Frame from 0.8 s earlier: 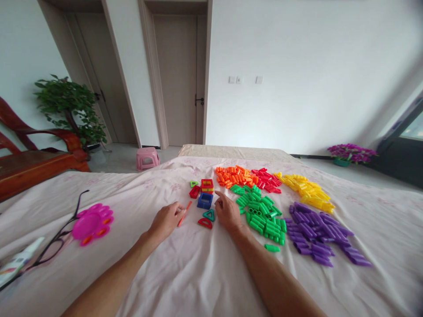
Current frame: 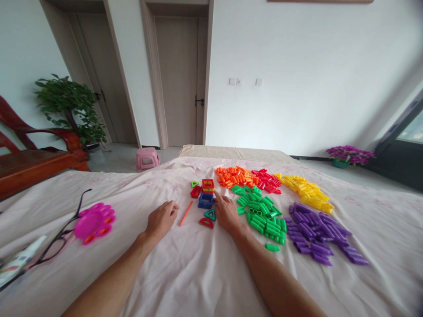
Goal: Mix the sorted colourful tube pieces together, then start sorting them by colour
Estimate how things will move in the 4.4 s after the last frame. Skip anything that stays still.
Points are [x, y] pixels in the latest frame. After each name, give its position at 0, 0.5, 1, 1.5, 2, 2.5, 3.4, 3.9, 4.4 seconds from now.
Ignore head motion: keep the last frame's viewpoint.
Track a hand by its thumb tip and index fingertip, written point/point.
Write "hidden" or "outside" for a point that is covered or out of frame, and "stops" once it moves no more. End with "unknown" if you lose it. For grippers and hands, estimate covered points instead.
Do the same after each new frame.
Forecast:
left hand: [175, 210]/[177, 209] [175, 210]/[177, 209] [174, 211]/[177, 209] [174, 211]/[177, 210] [175, 211]/[177, 209] [175, 211]/[177, 210] [171, 205]/[172, 207] [160, 208]/[163, 202] [114, 214]/[113, 208]

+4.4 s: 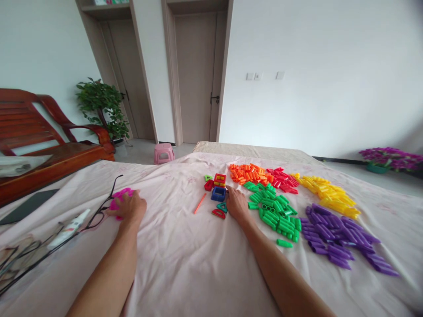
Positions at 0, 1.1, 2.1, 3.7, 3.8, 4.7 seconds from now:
pink plastic paint palette: [122, 201] [191, 194] [198, 194] [252, 190] [251, 191] [250, 195]
thin orange stick: [200, 203] [200, 203] [200, 203] hidden hidden [179, 212]
stack of blue square magnetic tiles: [219, 194] [219, 194] [219, 194] [229, 194] [225, 194] [191, 189]
left hand: [140, 198]/[138, 193] [192, 204]/[203, 195] [191, 199]/[196, 195] [229, 200]/[230, 188] [234, 207]/[233, 194] [191, 199]/[191, 196]
right hand: [230, 195]/[226, 187] [230, 196]/[226, 190] [231, 194]/[227, 187] [248, 183]/[247, 181] unknown

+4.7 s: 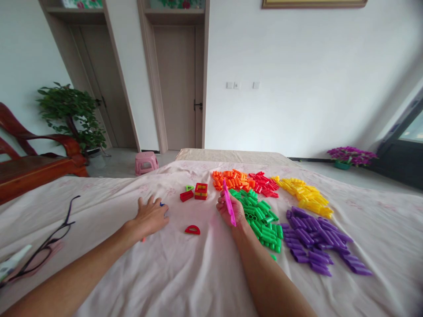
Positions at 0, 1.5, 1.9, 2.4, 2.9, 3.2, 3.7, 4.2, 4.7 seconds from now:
pink plastic paint palette: [229, 205] [228, 207] [227, 207] [224, 208] [224, 208] [213, 202] [193, 203] [265, 188] [317, 218]
thin orange stick: [143, 239] [126, 240] stops
stack of blue square magnetic tiles: [161, 206] [127, 225] stops
red semicircular magnetic tile: [192, 230] [192, 230] [192, 230] [192, 230] [177, 226] [168, 224] [156, 221] stops
stack of red square magnetic tiles: [201, 190] [164, 205] [141, 208] stops
yellow square magnetic tile: [201, 196] [201, 196] [192, 191] [157, 209] stops
pile of purple tube pieces: [317, 240] [317, 240] [317, 240] [317, 240] [317, 240] [317, 240] [317, 240] [317, 240] [300, 234]
left hand: [168, 214]/[169, 211] [171, 214]/[175, 196] [204, 205]/[202, 193] [194, 224]/[191, 209] [171, 214]/[178, 206] [176, 214]/[180, 203] [188, 205]/[189, 212] [201, 218]/[204, 218] [201, 222]/[205, 220]
right hand: [227, 193]/[225, 191] [224, 194]/[224, 191] [225, 193]/[224, 190] [226, 192]/[223, 192] [224, 194]/[225, 193] [222, 191]/[221, 190] [203, 210]/[207, 207] [273, 196]/[270, 193] [323, 226]/[321, 220]

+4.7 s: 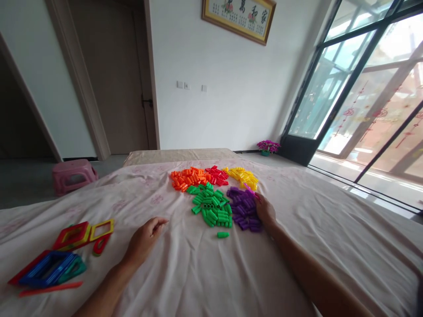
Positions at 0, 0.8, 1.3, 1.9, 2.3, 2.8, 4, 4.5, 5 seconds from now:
pink plastic paint palette: [252, 193] [178, 193] [234, 174] [206, 184] [224, 168] [217, 173] [195, 177] [183, 187] [185, 184]
pile of green tube pieces: [212, 205] [152, 227] [148, 229] [130, 229] [129, 231] [129, 231] [129, 231] [129, 231] [122, 233]
pile of purple tube pieces: [243, 208] [183, 223] [178, 208] [169, 203] [170, 204] [170, 204] [170, 204] [165, 208] [164, 213]
pile of red tube pieces: [217, 176] [217, 176] [217, 176] [207, 183] [208, 183] [208, 184] [204, 195] [198, 207] [199, 209]
pile of orange tube pieces: [189, 179] [189, 179] [189, 179] [186, 176] [188, 176] [188, 176] [179, 178] [172, 180] [173, 180]
left hand: [162, 225]/[167, 222] [197, 278]/[207, 253] [203, 239]/[210, 235] [169, 220]/[175, 211] [170, 220]/[175, 212] [171, 220]/[177, 212] [172, 219]/[175, 213] [172, 221]/[177, 213] [162, 233]/[153, 205]
right hand: [255, 197]/[254, 194] [187, 197]/[184, 193] [236, 178]/[234, 175] [215, 183]/[212, 180] [228, 170]/[226, 167] [224, 172]/[222, 170] [201, 178]/[199, 176] [192, 188]/[189, 185] [193, 186]/[191, 185]

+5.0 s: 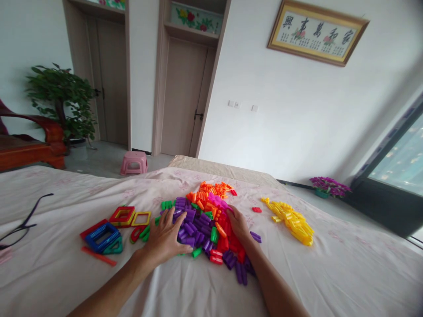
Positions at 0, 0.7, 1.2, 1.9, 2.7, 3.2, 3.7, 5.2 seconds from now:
pink plastic paint palette: [219, 203] [203, 198] [245, 187] [219, 184] [202, 186] [189, 187] [257, 198] [216, 210]
pile of green tube pieces: [153, 229] [154, 232] [151, 232] [151, 232] [151, 232] [151, 232] [151, 232] [153, 239]
pile of purple tube pieces: [192, 226] [193, 238] [196, 243] [196, 243] [196, 243] [196, 243] [196, 243] [170, 217]
pile of red tube pieces: [228, 238] [219, 244] [224, 246] [224, 246] [224, 246] [224, 246] [224, 246] [213, 249]
pile of orange tube pieces: [209, 195] [205, 195] [205, 195] [203, 194] [193, 198] [186, 201] [191, 207] [185, 205]
left hand: [187, 248]/[185, 214] [187, 225]/[186, 205] [189, 230]/[191, 213] [191, 231]/[194, 214] [189, 229]/[191, 213] [189, 229]/[190, 212] [191, 230]/[193, 213] [201, 252]/[204, 231]
right hand: [227, 209]/[224, 206] [212, 208]/[209, 208] [249, 191]/[247, 190] [224, 187]/[221, 185] unknown

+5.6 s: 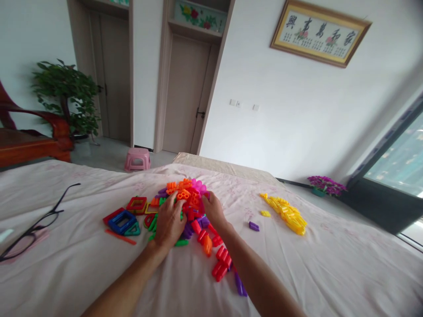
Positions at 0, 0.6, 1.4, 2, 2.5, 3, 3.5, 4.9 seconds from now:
pink plastic paint palette: [200, 188] [270, 219] [273, 206] [275, 197] [316, 217] [284, 206] [239, 204] [246, 195]
pile of purple tube pieces: [187, 230] [200, 228] [185, 225] [190, 223] stops
pile of red tube pieces: [202, 225] [221, 243] [199, 217] [191, 215] stops
pile of yellow tube pieces: [287, 213] [287, 213] [287, 213] [287, 213] [287, 213] [277, 213] [240, 221] [233, 218]
left hand: [181, 212]/[186, 202] [234, 276]/[243, 254] [215, 232]/[219, 228] [221, 252]/[233, 251] [220, 258]/[233, 251] stops
right hand: [204, 197]/[203, 200] [276, 219]/[276, 224] unknown

